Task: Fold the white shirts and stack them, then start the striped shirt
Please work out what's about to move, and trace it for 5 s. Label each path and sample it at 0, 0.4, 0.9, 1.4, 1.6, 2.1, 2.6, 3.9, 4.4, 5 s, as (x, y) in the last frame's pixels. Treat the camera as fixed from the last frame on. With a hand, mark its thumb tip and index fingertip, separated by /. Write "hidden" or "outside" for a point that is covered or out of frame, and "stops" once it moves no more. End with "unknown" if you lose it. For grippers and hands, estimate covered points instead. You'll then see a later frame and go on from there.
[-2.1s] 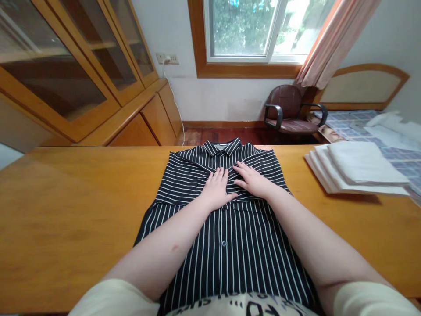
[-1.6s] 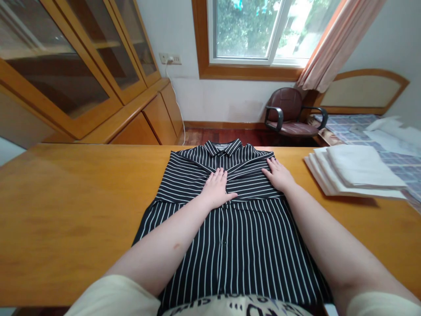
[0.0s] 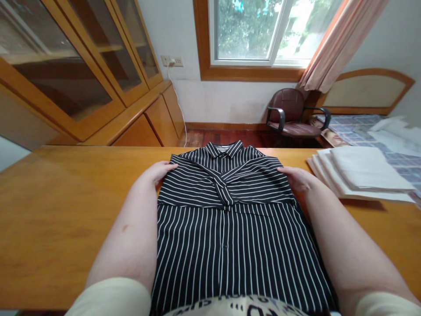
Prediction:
black shirt with white stripes: (228, 230) (227, 231) (226, 229) (225, 241) (225, 238) (230, 227) (230, 232) stops
left hand: (181, 165)/(178, 166) (185, 172)/(181, 170) (174, 172)/(174, 167) (172, 204)/(170, 202) (176, 193)/(176, 191) (182, 172)/(180, 169) (178, 180)/(177, 183) (170, 171)/(168, 176) (174, 177)/(173, 173) (172, 175)/(173, 170)
right hand: (277, 170)/(273, 173) (272, 172)/(271, 173) (287, 172)/(291, 174) (291, 211)/(290, 208) (284, 196)/(283, 193) (275, 172)/(276, 172) (287, 174)/(286, 178) (292, 173)/(293, 177) (288, 173)/(293, 178) (285, 172)/(285, 173)

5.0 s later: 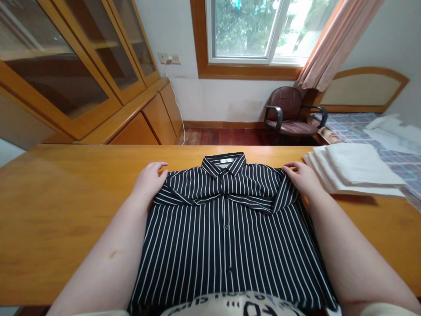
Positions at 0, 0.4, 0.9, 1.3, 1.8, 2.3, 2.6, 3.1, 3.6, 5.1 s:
black shirt with white stripes: (228, 230) (227, 225) (227, 219) (227, 218) (228, 223) stops
left hand: (170, 172)/(171, 167) (191, 178)/(187, 165) (189, 164)/(185, 152) (180, 163)/(180, 163) (174, 185)/(173, 187) (209, 184)/(208, 166) (206, 192)/(206, 190) (188, 182)/(185, 179) (165, 186)/(162, 188) (177, 160)/(168, 155)
right hand: (281, 169)/(282, 170) (260, 178)/(264, 165) (267, 165)/(270, 154) (278, 160)/(277, 159) (282, 177)/(282, 180) (246, 181)/(246, 166) (255, 191)/(254, 185) (281, 168)/(283, 170) (286, 176)/(290, 182) (271, 159)/(276, 154)

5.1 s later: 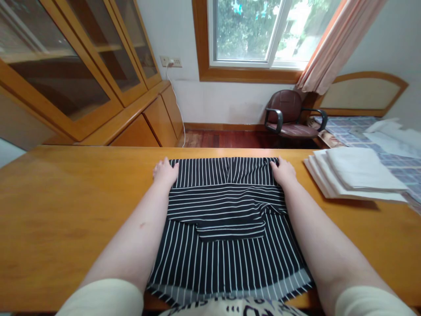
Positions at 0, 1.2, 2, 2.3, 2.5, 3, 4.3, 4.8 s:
black shirt with white stripes: (228, 226) (229, 226) (227, 226) (227, 226) (227, 226) (227, 226) (227, 226) (227, 213)
left hand: (177, 162)/(169, 157) (166, 160)/(166, 156) (195, 169)/(191, 159) (196, 168)/(191, 158) unknown
right hand: (271, 162)/(277, 157) (287, 156)/(291, 155) (247, 175)/(248, 163) (263, 169)/(266, 160) (253, 176)/(258, 162) (262, 199)/(260, 181) (257, 187)/(259, 172) (266, 172)/(268, 164)

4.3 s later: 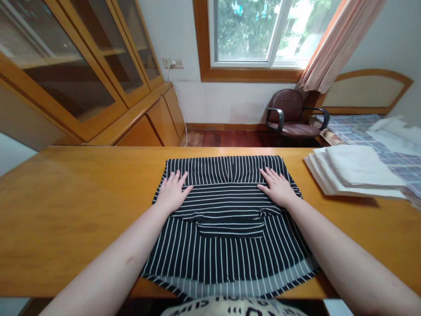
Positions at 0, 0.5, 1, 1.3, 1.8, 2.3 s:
black shirt with white stripes: (229, 225) (229, 210) (230, 212) stops
left hand: (194, 185)/(188, 172) (189, 172)/(181, 163) (167, 167)/(165, 162) (169, 171)/(169, 169) (172, 174)/(167, 179) (170, 177)/(167, 173)
right hand: (257, 185)/(260, 171) (266, 170)/(268, 162) (284, 171)/(288, 162) (286, 168)/(283, 170) (280, 173)/(280, 174) (290, 172)/(296, 172)

